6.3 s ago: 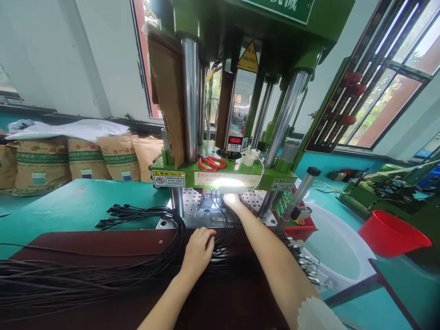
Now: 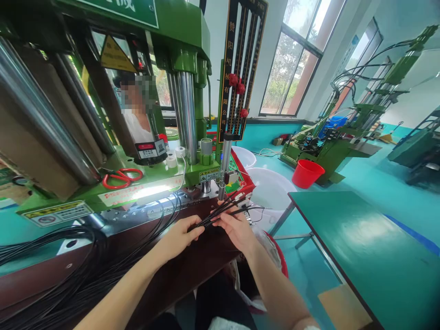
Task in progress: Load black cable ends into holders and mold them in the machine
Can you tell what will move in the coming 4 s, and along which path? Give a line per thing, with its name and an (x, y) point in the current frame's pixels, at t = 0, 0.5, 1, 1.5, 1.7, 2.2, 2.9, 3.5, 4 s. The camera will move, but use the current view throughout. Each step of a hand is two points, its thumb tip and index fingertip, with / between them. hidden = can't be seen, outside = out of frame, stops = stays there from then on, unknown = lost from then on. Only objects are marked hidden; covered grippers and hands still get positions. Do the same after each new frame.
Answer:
large bundle of black cables: (113, 273) (112, 275) (62, 303) (10, 329) (7, 329) outside outside (32, 318) (15, 325)
left hand: (205, 228)/(199, 235) (202, 216)/(198, 224) (203, 213)/(204, 219) (135, 270)/(138, 261) (114, 285)/(118, 270) (123, 280)/(121, 268) (110, 276)/(117, 259) outside outside
right hand: (223, 215)/(221, 209) (223, 237)/(225, 254) (210, 229)/(208, 231) (197, 234)/(193, 236) (194, 232)/(187, 237) (182, 235)/(178, 240) (168, 242)/(165, 247) (163, 244)/(163, 247) (166, 241)/(167, 245)

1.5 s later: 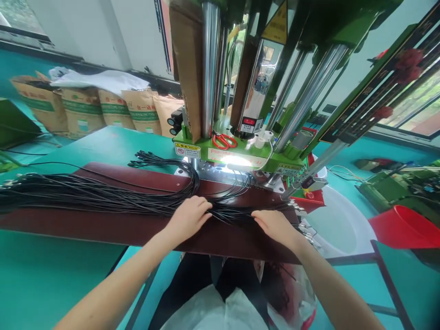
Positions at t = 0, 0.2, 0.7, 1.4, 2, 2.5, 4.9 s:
large bundle of black cables: (155, 204) (153, 203) (149, 201) (149, 201) (157, 203) (153, 203) (190, 210)
left hand: (212, 216)/(214, 210) (197, 216)/(200, 207) (203, 217)/(203, 208) (198, 209)/(204, 200) (149, 212)/(141, 217) (65, 207)/(87, 199) unknown
right hand: (258, 219)/(252, 218) (255, 215)/(247, 215) (246, 212)/(240, 213) (234, 210)/(229, 212) (230, 209)/(227, 210) (232, 208)/(230, 211) (265, 220)/(261, 216)

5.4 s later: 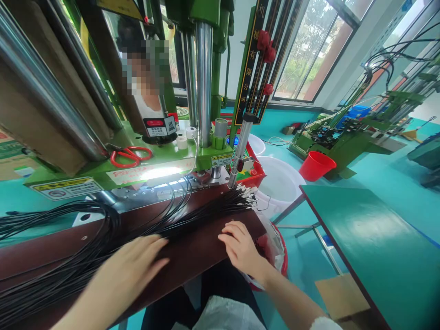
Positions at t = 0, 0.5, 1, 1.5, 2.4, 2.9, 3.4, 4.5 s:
small bunch of black cables with metal plugs: hidden hidden (227, 204) (243, 203) (256, 206) (257, 214) (236, 262) (197, 249)
left hand: (167, 255)/(168, 239) (210, 209)/(209, 212) (223, 208)/(213, 214) (236, 208)/(232, 211) (251, 201)/(251, 204) (264, 206)/(263, 212) (249, 235)/(250, 244) (210, 224)/(207, 230)
right hand: (230, 241)/(219, 237) (226, 246)/(217, 242) (238, 205)/(232, 195) (256, 198)/(250, 193) (261, 205)/(260, 200) (259, 203)/(248, 194) (231, 229)/(214, 216) (229, 219)/(220, 214)

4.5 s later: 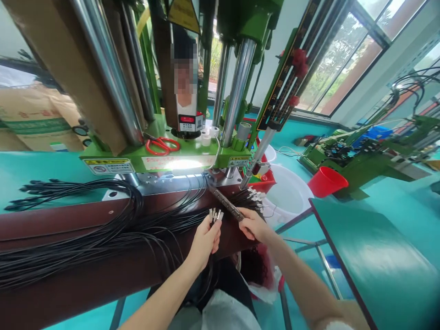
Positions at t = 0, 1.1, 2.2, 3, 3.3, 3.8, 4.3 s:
small bunch of black cables with metal plugs: (209, 240) (220, 246) (217, 247) (214, 253) stops
left hand: (224, 219)/(219, 224) (237, 224)/(231, 228) (226, 218)/(220, 224) (229, 220)/(223, 227) (212, 211)/(212, 219) (224, 216)/(220, 230) (207, 212)/(205, 221)

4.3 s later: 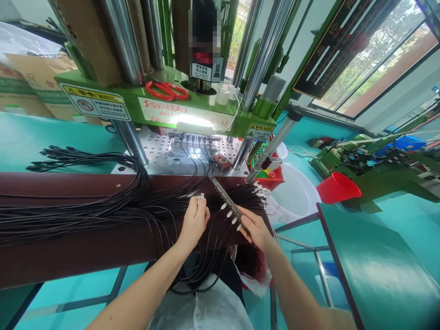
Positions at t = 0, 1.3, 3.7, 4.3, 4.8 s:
metal holder bar: (228, 201) (217, 204) (206, 179) (211, 170) (211, 170)
small bunch of black cables with metal plugs: (210, 243) (211, 238) (207, 202) (212, 198) (212, 198)
left hand: (209, 200)/(206, 209) (210, 201)/(203, 210) (187, 186)/(187, 181) (205, 156)/(208, 159) (204, 151)/(208, 149)
right hand: (242, 216)/(233, 207) (238, 219)/(229, 210) (237, 178)/(236, 167) (237, 178)/(235, 173) unknown

